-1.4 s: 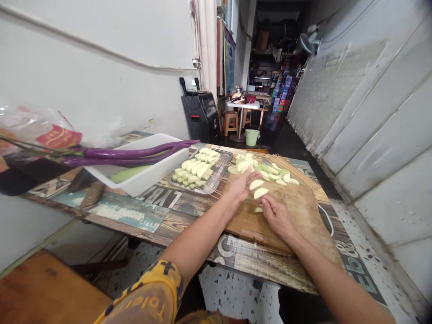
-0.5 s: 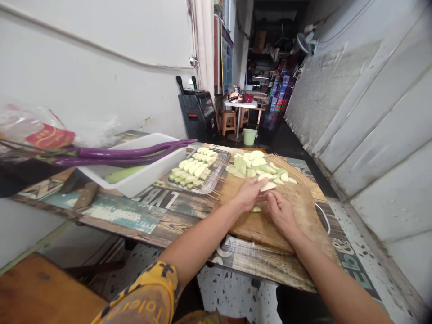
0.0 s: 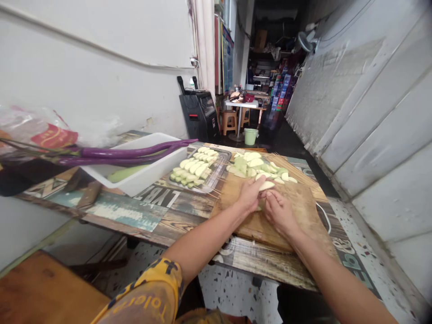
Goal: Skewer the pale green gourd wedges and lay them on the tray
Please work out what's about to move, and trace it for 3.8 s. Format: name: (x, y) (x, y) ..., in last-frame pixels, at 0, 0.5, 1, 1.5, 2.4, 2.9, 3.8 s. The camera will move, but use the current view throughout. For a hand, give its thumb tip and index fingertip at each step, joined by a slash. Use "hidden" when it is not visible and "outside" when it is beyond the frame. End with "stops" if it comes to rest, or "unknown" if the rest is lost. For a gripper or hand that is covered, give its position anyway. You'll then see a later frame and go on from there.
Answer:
left hand: (268, 176)/(271, 179) (262, 171)/(268, 176) (277, 185)/(279, 190) (269, 179)/(273, 186) (256, 171)/(261, 174) (259, 171)/(263, 175) (257, 172)/(259, 173)

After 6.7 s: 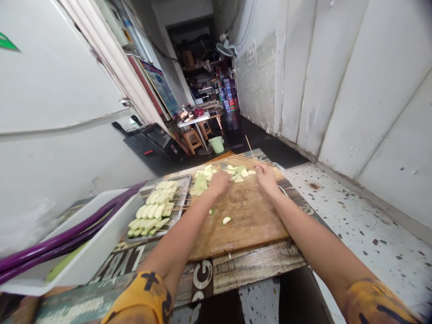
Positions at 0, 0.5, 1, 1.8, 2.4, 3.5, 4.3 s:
thin bamboo skewer: (252, 152) (249, 156) (238, 185) (234, 197) (241, 212) (245, 218) (241, 223)
left hand: (231, 183)/(233, 180) (238, 188)/(236, 187) (209, 182)/(211, 184) (204, 183)/(203, 185) (204, 184)/(206, 183) (206, 184)/(207, 183) (208, 184)/(209, 184)
right hand: (258, 167)/(253, 166) (255, 170)/(250, 169) (236, 185)/(230, 184) (226, 198)/(221, 190) (226, 204)/(223, 202) (225, 203)/(223, 204) (218, 203)/(219, 206)

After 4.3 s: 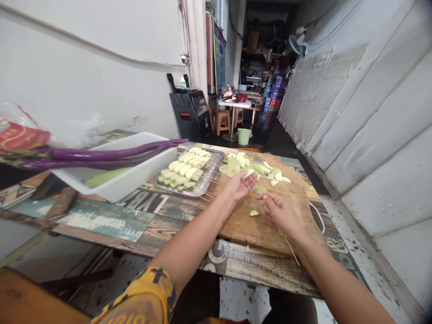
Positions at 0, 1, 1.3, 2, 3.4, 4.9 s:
thin bamboo skewer: (280, 226) (277, 225) (275, 225) (273, 225) (269, 206) (286, 203)
pale green gourd wedge: (249, 173) (250, 173) (250, 173) (250, 175) (256, 174) (195, 206)
left hand: (248, 171)/(249, 171) (248, 172)/(249, 172) (248, 172)/(249, 172) (249, 173)/(249, 173) (251, 169)/(257, 169) (199, 206)/(198, 207)
right hand: (262, 195)/(257, 198) (262, 196)/(255, 198) (260, 196)/(254, 198) (259, 196)/(254, 198) (264, 195)/(259, 190) (281, 182)/(275, 179)

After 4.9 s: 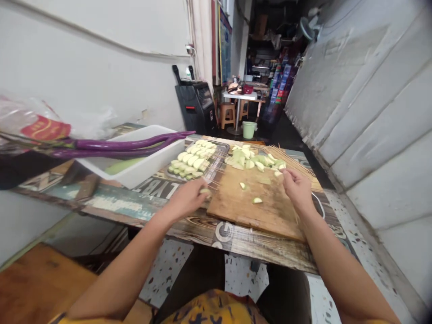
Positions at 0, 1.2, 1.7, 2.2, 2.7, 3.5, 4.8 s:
thin bamboo skewer: (290, 192) (278, 201) (280, 207) (281, 207) (283, 210) (287, 207) (278, 208)
pale green gourd wedge: (205, 192) (181, 204) stops
pale green gourd wedge: hidden (250, 161) (250, 159) (252, 160) (255, 161) (258, 164) (259, 162)
left hand: (208, 192)/(207, 193) (250, 158)/(251, 161) (250, 156)/(252, 159) (252, 157)/(254, 159) (256, 158)/(255, 159) stops
right hand: (285, 171)/(280, 170) (269, 183)/(262, 178) (266, 184)/(259, 181) (266, 184)/(260, 181) (266, 182)/(260, 187) (268, 181)/(263, 183) (266, 185)/(261, 185)

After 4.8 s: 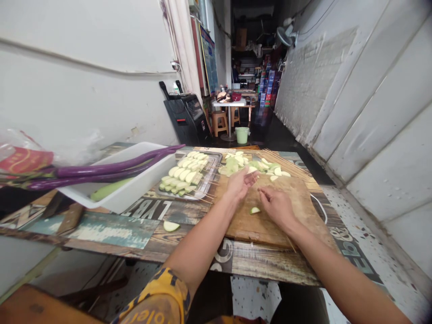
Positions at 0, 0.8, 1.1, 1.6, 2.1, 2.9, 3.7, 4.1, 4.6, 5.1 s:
thin bamboo skewer: (276, 216) (281, 220) (278, 213) (274, 213) (273, 207) (285, 193) (289, 199) stops
pale green gourd wedge: (252, 169) (254, 170) (257, 171) (250, 169) (254, 171) (280, 174) (273, 190) stops
left hand: (250, 168)/(249, 169) (253, 169)/(252, 170) (254, 169)/(257, 172) (247, 166)/(248, 167) (254, 171)/(254, 170) unknown
right hand: (262, 193)/(257, 193) (259, 188)/(257, 191) (262, 184)/(262, 189) (259, 188)/(257, 193) (263, 188)/(258, 193) (278, 178)/(275, 181) (279, 195)/(271, 198) stops

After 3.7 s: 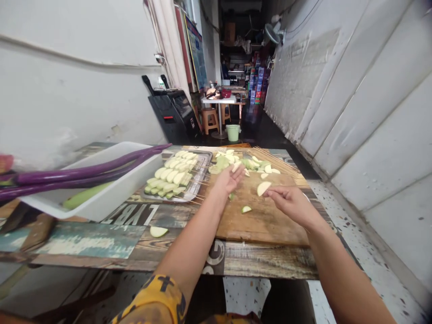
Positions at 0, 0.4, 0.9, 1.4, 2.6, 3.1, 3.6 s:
thin bamboo skewer: (278, 196) (280, 198) (279, 198) (278, 199) (274, 199) (270, 198) (276, 173)
pale green gourd wedge: (263, 188) (266, 189) (265, 189) (264, 189) (259, 185) (259, 184) (275, 173)
pale green gourd wedge: (236, 167) (237, 166) (238, 166) (240, 166) (242, 165) (248, 168) (273, 164)
left hand: (235, 166)/(235, 164) (235, 165)/(234, 164) (236, 165)/(234, 164) (238, 165)/(236, 165) (240, 165)/(238, 164) (246, 167)/(244, 167) (247, 168)/(246, 164)
right hand: (269, 193)/(261, 196) (271, 194)/(265, 198) (271, 193)/(265, 198) (269, 194)/(263, 199) (261, 189)/(257, 195) (263, 190)/(256, 193) (277, 180)/(270, 182)

